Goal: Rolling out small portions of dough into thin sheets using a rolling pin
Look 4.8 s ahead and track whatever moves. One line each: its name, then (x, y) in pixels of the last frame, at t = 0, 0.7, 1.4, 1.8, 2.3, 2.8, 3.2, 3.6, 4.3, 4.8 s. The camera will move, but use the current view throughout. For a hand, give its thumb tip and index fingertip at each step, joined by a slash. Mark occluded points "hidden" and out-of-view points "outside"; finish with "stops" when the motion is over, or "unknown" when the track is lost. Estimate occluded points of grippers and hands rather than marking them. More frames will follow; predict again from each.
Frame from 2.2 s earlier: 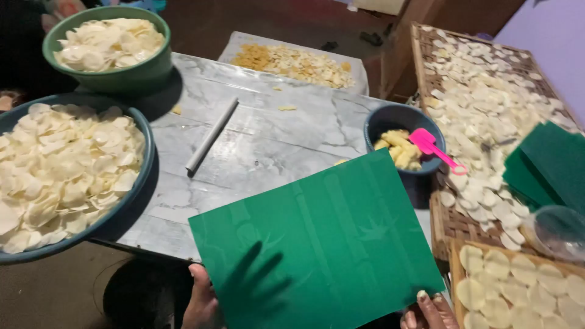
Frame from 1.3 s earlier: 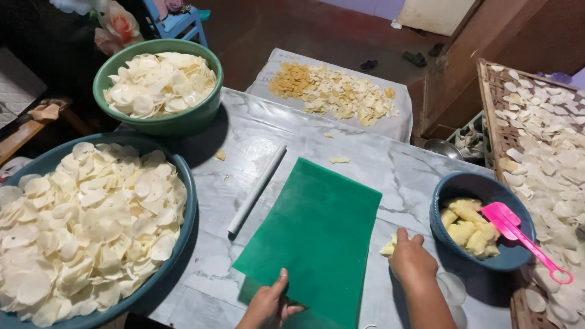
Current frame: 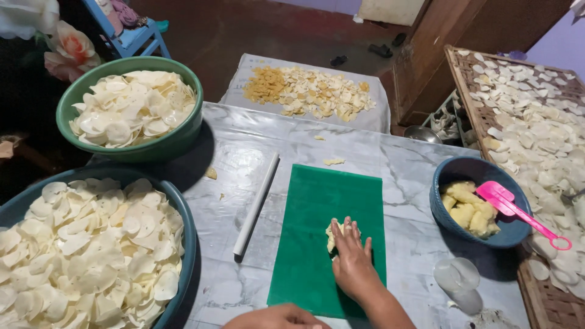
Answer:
white rolling pin: (257, 205) (265, 205) (332, 234) (333, 230) (339, 233) (340, 229) (338, 231) (339, 235) (337, 232) (340, 236)
portion of yellow dough: (332, 237) (338, 235) (346, 238) stops
left hand: (315, 320)/(327, 320) (232, 249)/(236, 224) (300, 232)/(310, 224) (298, 223)/(309, 217) (322, 215)/(313, 196) (320, 213)/(316, 192) (319, 211)/(314, 191) (321, 218)/(317, 196) (323, 219)/(317, 199) (330, 225)/(323, 204)
right hand: (341, 257)/(333, 221) (345, 255)/(345, 217) (367, 253)/(359, 229) (366, 245)/(360, 226) (362, 228)/(373, 211) (369, 220)/(377, 217) (363, 217)/(375, 202) (362, 231)/(373, 213) (356, 226)/(370, 207) (360, 235)/(372, 213)

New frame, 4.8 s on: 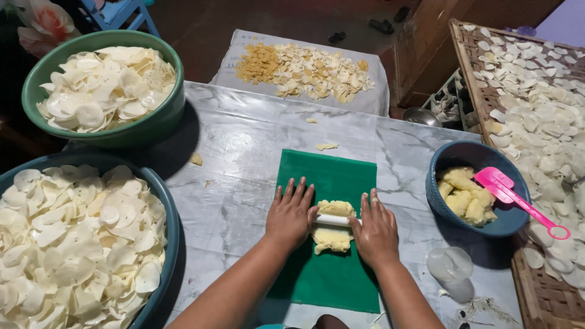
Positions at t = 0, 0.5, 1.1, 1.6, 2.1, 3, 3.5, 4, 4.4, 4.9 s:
white rolling pin: (330, 219) (326, 229) (328, 229) (327, 225) (326, 223) (331, 213) (323, 235) (322, 226) (329, 218) (330, 213)
left hand: (318, 209)/(313, 187) (300, 230)/(312, 220) (303, 227)/(308, 212) (311, 207)/(302, 187) (307, 199)/(304, 176) (314, 183)/(304, 160) (303, 237)/(306, 227) (294, 229)/(299, 220) (313, 212)/(313, 194) (312, 195)/(308, 176)
right hand: (350, 219)/(364, 195) (359, 244)/(356, 229) (354, 237)/(356, 221) (350, 213)/(361, 193) (347, 209)/(362, 187) (348, 188)/(364, 166) (336, 201)/(337, 190) (350, 223)/(357, 228) (359, 212)/(368, 195) (352, 206)/(366, 189)

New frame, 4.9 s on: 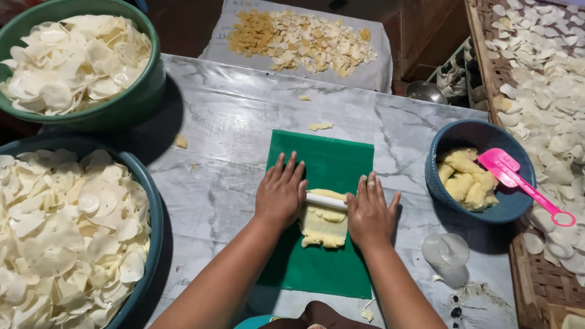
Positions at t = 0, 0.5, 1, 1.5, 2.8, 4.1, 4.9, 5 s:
white rolling pin: (324, 201) (324, 212) (325, 208) (322, 224) (318, 248) (307, 291) (298, 298) (299, 298)
left hand: (306, 182)/(303, 162) (298, 203)/(295, 178) (299, 197)/(295, 172) (301, 203)/(299, 177) (293, 242)/(290, 219) (262, 283)/(277, 273) (254, 297)/(271, 284) (254, 295)/(271, 283)
right hand: (348, 194)/(363, 176) (348, 219)/(363, 195) (344, 214)/(362, 189) (348, 212)/(362, 191) (337, 254)/(352, 226) (335, 272)/(335, 256) (313, 264)/(314, 259) (320, 269)/(322, 267)

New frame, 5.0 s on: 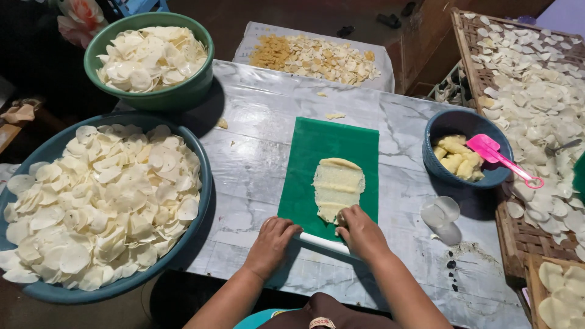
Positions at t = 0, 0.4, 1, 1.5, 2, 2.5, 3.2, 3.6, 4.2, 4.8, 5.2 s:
white rolling pin: (323, 243) (325, 243) (323, 242) (323, 241) (324, 241) (324, 241) (326, 227) (334, 200) (335, 196) (334, 201) (337, 191)
left hand: (284, 241)/(299, 230) (282, 241)/(299, 229) (281, 242)/(298, 229) (283, 239)/(298, 229) (285, 239)/(298, 229) (284, 241)/(299, 229) (287, 227)/(300, 217) (312, 195)/(316, 179) (318, 181)/(313, 165) (314, 186)/(307, 170) (317, 181)/(306, 161)
right hand: (339, 225)/(341, 223) (361, 201)/(354, 190) (345, 206)/(344, 197) (349, 212)/(350, 201) (335, 196)/(339, 195) (345, 222)/(348, 221) (353, 237)/(355, 219) (355, 210)/(367, 189) (357, 189)/(369, 175) (355, 195)/(365, 180) (353, 199)/(366, 178)

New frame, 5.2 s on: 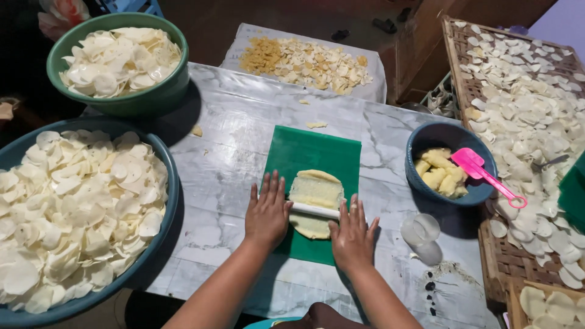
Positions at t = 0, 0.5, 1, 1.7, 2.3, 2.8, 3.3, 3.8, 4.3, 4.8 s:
white rolling pin: (314, 210) (316, 195) (313, 186) (317, 194) (318, 178) (321, 168) (320, 168) (321, 171) (320, 168) (318, 160)
left hand: (291, 199)/(281, 178) (301, 161)/(293, 144) (294, 170)/(289, 155) (295, 185)/(291, 164) (305, 157)/(297, 138) (298, 167)/(300, 160) (302, 156)/(301, 141) (303, 163)/(298, 144) (307, 152)/(301, 135) (299, 135)/(290, 120)
right hand: (330, 219)/(345, 196) (335, 178)/(349, 163) (333, 189)/(349, 171) (333, 205)/(351, 182) (334, 173)/(351, 152) (352, 184)/(346, 166) (337, 173)/(351, 155) (337, 179)/(352, 158) (338, 166)/(354, 148) (333, 144)/(345, 128)

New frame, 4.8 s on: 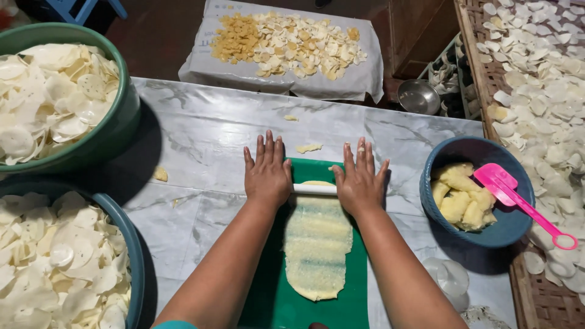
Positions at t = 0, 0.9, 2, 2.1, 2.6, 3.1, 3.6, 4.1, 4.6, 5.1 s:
white rolling pin: (315, 189) (318, 178) (315, 171) (316, 171) (315, 205) (319, 182) (305, 202) (312, 180) (315, 179) (318, 176)
left hand: (291, 161)/(280, 141) (295, 143)/(282, 122) (287, 176)/(286, 162) (286, 172)/(286, 162) (292, 198)/(287, 174) (305, 167)/(300, 142) (294, 204)/(291, 195) (295, 183)/(295, 176) (298, 168)/(295, 146) (300, 155)/(293, 134)
right hand: (332, 169)/(346, 147) (336, 152)/(353, 134) (341, 180)/(343, 167) (347, 184)/(346, 170) (340, 207)/(355, 182) (341, 158)/(348, 145) (328, 186)/(327, 183) (341, 181)/(347, 168) (336, 178)/(351, 157) (339, 170)/(354, 151)

